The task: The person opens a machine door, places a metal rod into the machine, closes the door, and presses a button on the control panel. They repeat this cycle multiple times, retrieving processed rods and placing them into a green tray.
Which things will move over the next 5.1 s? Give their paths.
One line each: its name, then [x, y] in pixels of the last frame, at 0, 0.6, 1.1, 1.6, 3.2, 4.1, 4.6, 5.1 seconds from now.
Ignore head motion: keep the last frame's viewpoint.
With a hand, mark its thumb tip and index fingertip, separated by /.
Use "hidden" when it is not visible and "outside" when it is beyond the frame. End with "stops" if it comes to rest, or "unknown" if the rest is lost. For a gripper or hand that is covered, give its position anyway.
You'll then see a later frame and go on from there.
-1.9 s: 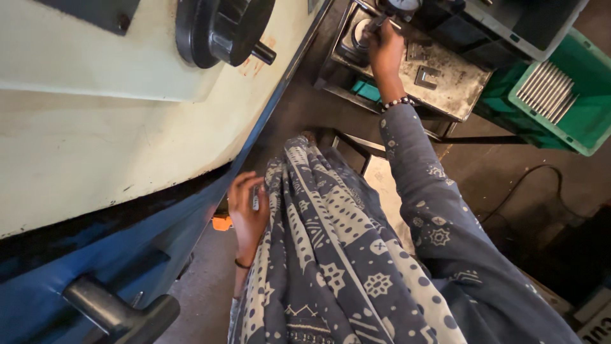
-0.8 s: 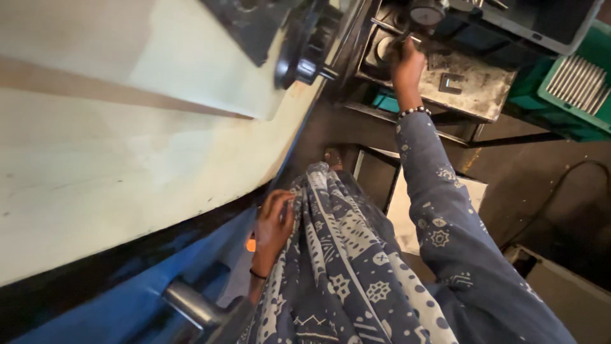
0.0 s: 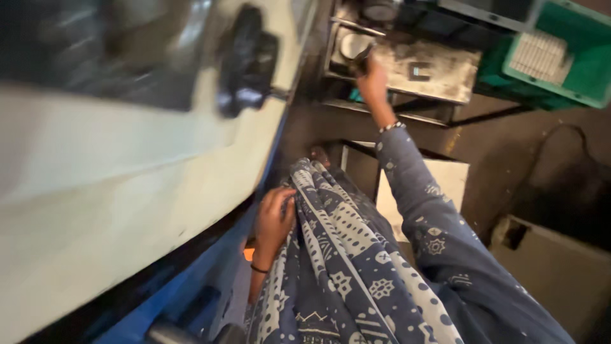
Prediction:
machined steel rod: [363, 56] [525, 66] [563, 74] [560, 83] hidden hidden hidden hidden
left hand: [291, 200]/[291, 192] [348, 137]/[350, 129] [314, 171]/[318, 159] [303, 180]/[307, 169] outside unknown
right hand: [350, 59]/[363, 42] [513, 64]/[522, 62] [569, 69]/[580, 62] unknown

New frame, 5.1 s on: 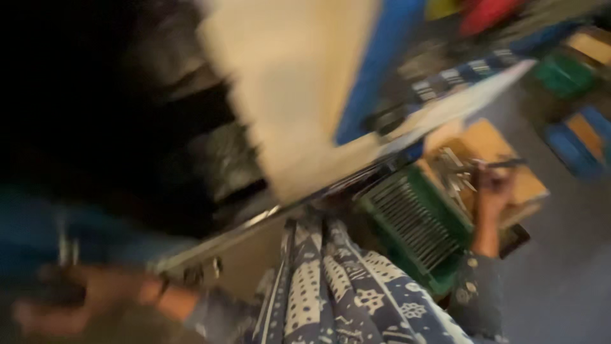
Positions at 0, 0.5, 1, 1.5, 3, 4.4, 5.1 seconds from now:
steel rod: [500, 164] [286, 204] [151, 178] hidden hidden hidden hidden
machined steel rod: hidden hidden hidden hidden [77, 135] [473, 90] [378, 187]
right hand: [483, 166]/[503, 158] [292, 203]/[292, 168] [137, 140]/[126, 145] [81, 131]/[65, 135] [66, 150]/[71, 151] [462, 86]/[512, 58] [370, 189]/[369, 187]

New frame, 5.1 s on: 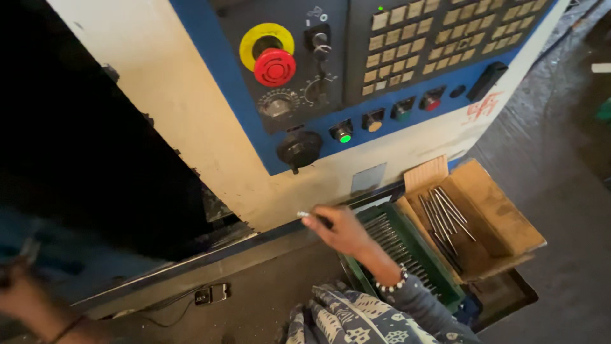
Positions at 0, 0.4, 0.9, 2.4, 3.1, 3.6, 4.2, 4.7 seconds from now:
machined steel rod: [317, 219] [301, 250] outside [435, 339] outside [415, 264] [358, 285] outside
blue sliding machine door: hidden [52, 232] outside stops
right hand: [305, 219]/[311, 219] [285, 251]/[299, 251] outside [424, 336]/[430, 341] outside [417, 248]/[412, 247] [353, 284]/[348, 285] outside

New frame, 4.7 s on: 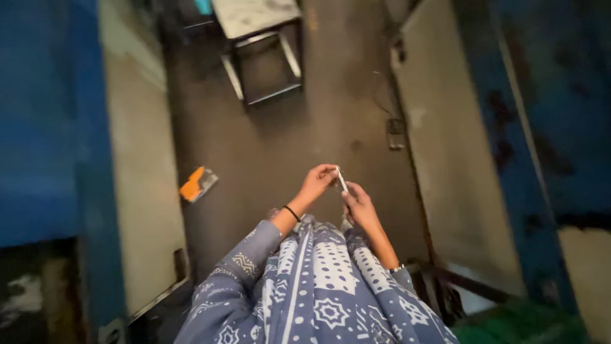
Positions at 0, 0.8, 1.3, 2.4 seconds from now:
machined steel rod: [343, 183] [204, 100] outside outside
left hand: [340, 167]/[343, 166] [185, 105]/[185, 103] [124, 23]/[124, 17] outside
right hand: [343, 194]/[342, 185] [203, 100]/[199, 94] outside/[122, 1] outside

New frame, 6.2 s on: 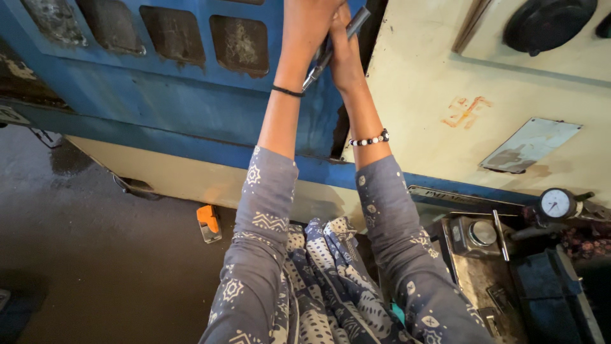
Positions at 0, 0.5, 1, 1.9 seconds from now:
machined steel rod: [336, 48] [332, 50] [330, 49] [324, 56]
right hand: [335, 16]/outside [333, 19]/outside [330, 17]/outside [324, 23]/outside

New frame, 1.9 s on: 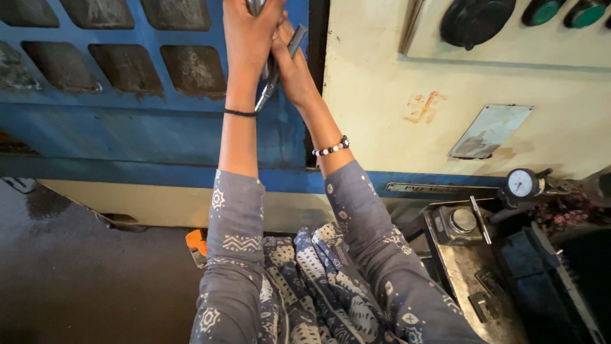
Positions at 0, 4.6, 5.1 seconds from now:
right hand: [275, 36]/[262, 14] [285, 35]/[270, 45] [281, 35]/[265, 29]

